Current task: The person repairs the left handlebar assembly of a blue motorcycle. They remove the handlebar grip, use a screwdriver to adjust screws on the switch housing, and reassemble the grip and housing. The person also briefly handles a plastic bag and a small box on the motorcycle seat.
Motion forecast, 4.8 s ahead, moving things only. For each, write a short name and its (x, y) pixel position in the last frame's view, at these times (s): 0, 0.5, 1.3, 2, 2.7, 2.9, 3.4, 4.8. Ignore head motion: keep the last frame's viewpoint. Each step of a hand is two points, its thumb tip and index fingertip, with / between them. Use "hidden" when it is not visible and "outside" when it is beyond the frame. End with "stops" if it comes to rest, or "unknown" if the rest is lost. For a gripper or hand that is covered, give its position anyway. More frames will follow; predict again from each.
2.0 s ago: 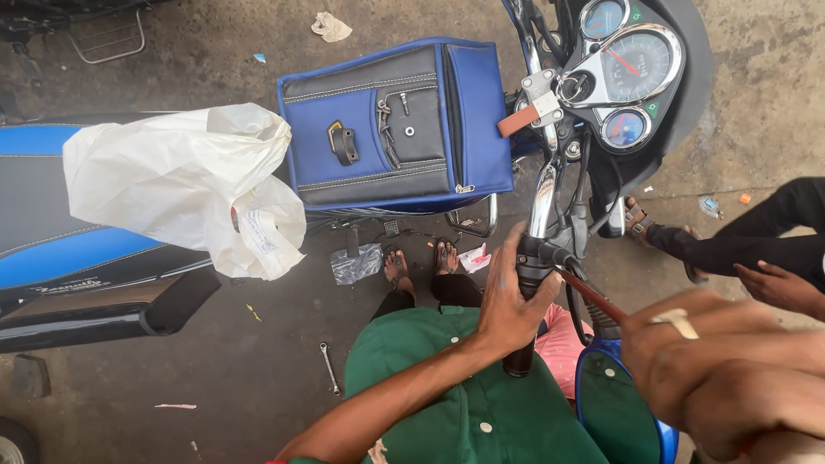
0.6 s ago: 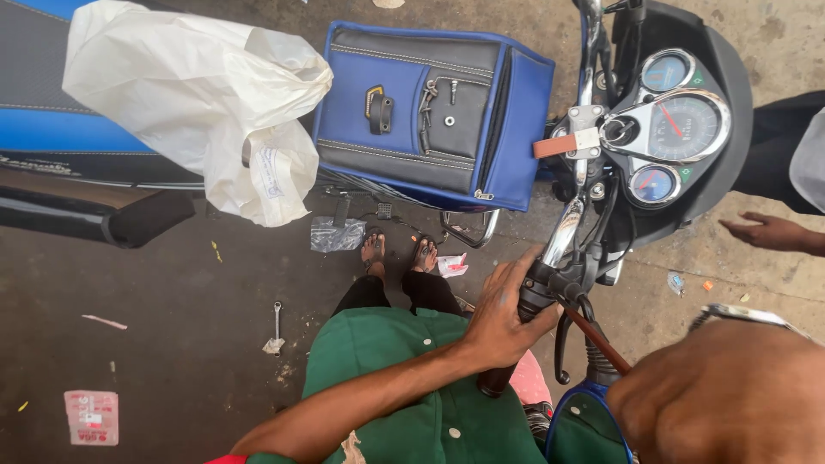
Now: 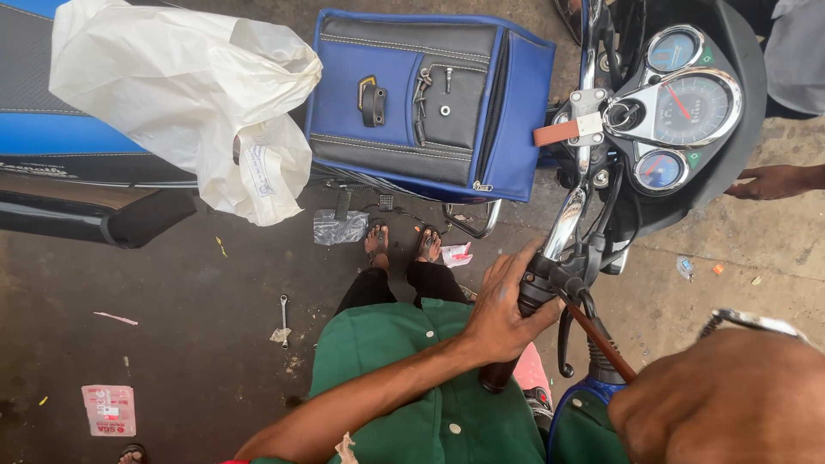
long reddish-brown screwdriver: (614, 357) (619, 356) (622, 367) (611, 374) (635, 339) (651, 320) (666, 321) (614, 360)
blue motorcycle's handlebar assembly: (588, 125) (585, 127) (588, 134) (581, 137) (582, 172) (586, 182) (596, 189) (590, 176)
left hand: (561, 309)/(538, 238) (562, 308)/(538, 237) (558, 310)/(540, 240) (550, 307)/(532, 238) (549, 320)/(522, 279) (555, 321)/(529, 277) (573, 323)/(542, 281) (578, 315)/(546, 280)
right hand: outside/(715, 435) outside/(733, 446) outside outside (824, 432)/(790, 402) (808, 376)/(798, 374) outside/(817, 375) outside/(764, 449)

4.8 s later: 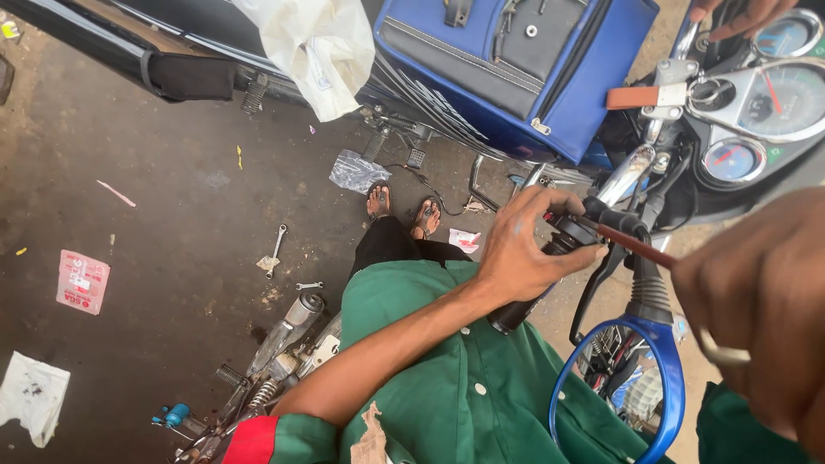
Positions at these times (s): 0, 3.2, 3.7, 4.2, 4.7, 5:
long reddish-brown screwdriver: (652, 255) (622, 216) (683, 244) (682, 232) (691, 244) (719, 292)
left hand: (601, 254)/(577, 212) (589, 241)/(567, 205) (598, 244)/(575, 201) (599, 244)/(572, 187) (594, 245)/(565, 188) (552, 250)/(518, 206)
right hand: (779, 410)/(811, 374) (691, 237)/(692, 224) outside (816, 375)/outside (734, 371)/(809, 365) outside/(799, 407)

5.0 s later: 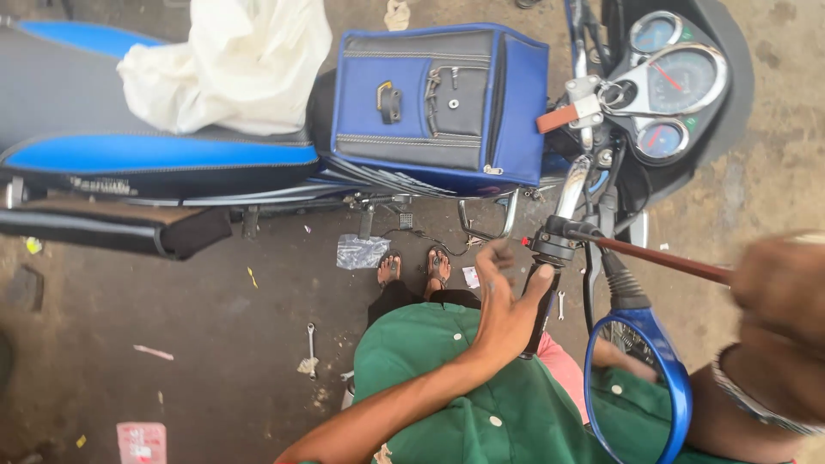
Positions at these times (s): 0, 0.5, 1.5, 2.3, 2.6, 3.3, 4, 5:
long reddish-brown screwdriver: (690, 267) (751, 440) (585, 325) (574, 306) (585, 296) (675, 239) (765, 182) hidden
blue motorcycle's handlebar assembly: (585, 107) (575, 108) (598, 118) (578, 112) (565, 109) (543, 111) (548, 111) (550, 126)
left hand: (553, 270)/(510, 241) (537, 299)/(550, 306) (566, 340)/(533, 281) (560, 319)/(537, 317) (550, 322)/(530, 312) (541, 298)/(512, 286) (563, 243)/(508, 255) (501, 190)/(451, 200)
right hand: (815, 350)/(800, 340) (809, 434)/(773, 461) (577, 322)/(592, 334) (570, 306)/(569, 290) (581, 295)/(580, 285) (640, 288)/(626, 273) (752, 182)/(738, 180) (754, 81)/(733, 85)

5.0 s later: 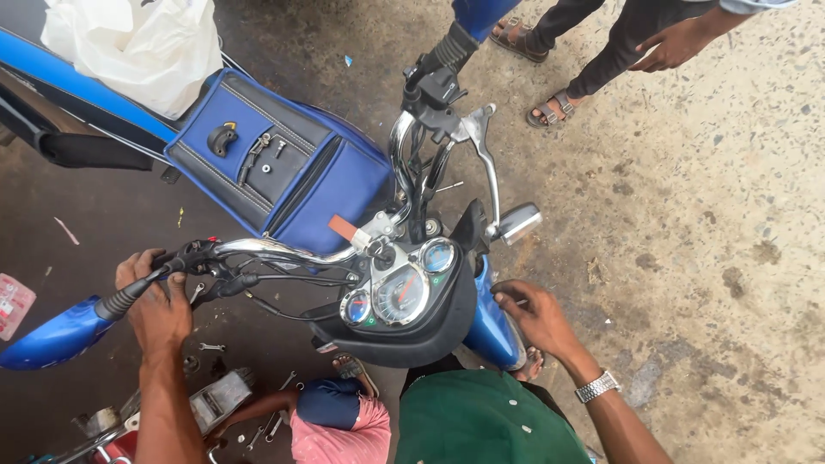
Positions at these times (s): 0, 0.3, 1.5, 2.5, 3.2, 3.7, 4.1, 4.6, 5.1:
blue motorcycle's handlebar assembly: (369, 237) (369, 239) (383, 213) (383, 213) (372, 204) (375, 210) (374, 212) (373, 215) (373, 204)
left hand: (183, 266)/(158, 251) (188, 265)/(160, 249) (429, 320)/(412, 329) (516, 328)/(499, 317) (251, 218)/(199, 237) (202, 216)/(157, 233) (211, 225)/(159, 240) (205, 229)/(178, 243) (322, 174)/(312, 195)
right hand: (499, 300)/(495, 292) (518, 264)/(511, 256) (544, 198)/(521, 179) (417, 247)/(403, 247) (511, 105)/(486, 104) (458, 27)/(445, 8) (455, 34)/(450, 9) (455, 37)/(455, 16) (459, 30)/(460, 11)

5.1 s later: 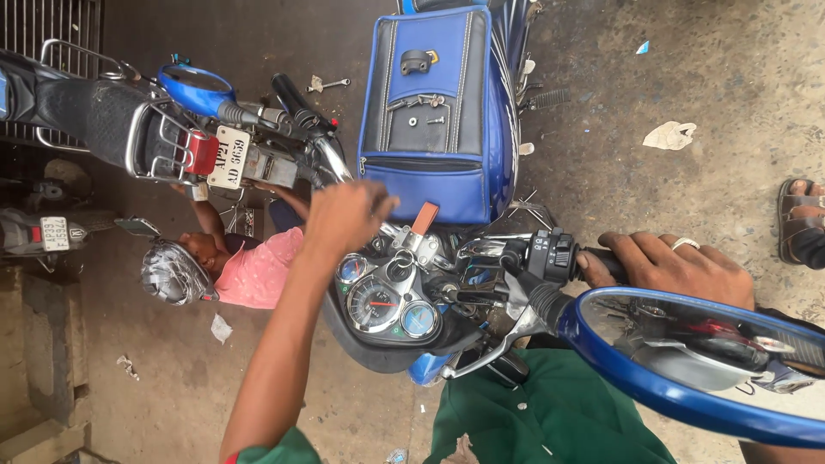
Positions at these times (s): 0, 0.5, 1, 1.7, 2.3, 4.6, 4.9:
blue motorcycle's handlebar assembly: (415, 245) (416, 255) (417, 252) (404, 272) (423, 242) (416, 233) (416, 233)
left hand: (396, 203)/(378, 202) (402, 260)/(385, 272) (402, 268)/(387, 272) (407, 428)/(405, 415) outside (585, 281)/(577, 282) (583, 276)/(574, 278)
right hand: (585, 269)/(620, 253) (586, 297)/(599, 263) (615, 287)/(619, 263) (577, 339)/(595, 322) (598, 306)/(625, 271) outside outside

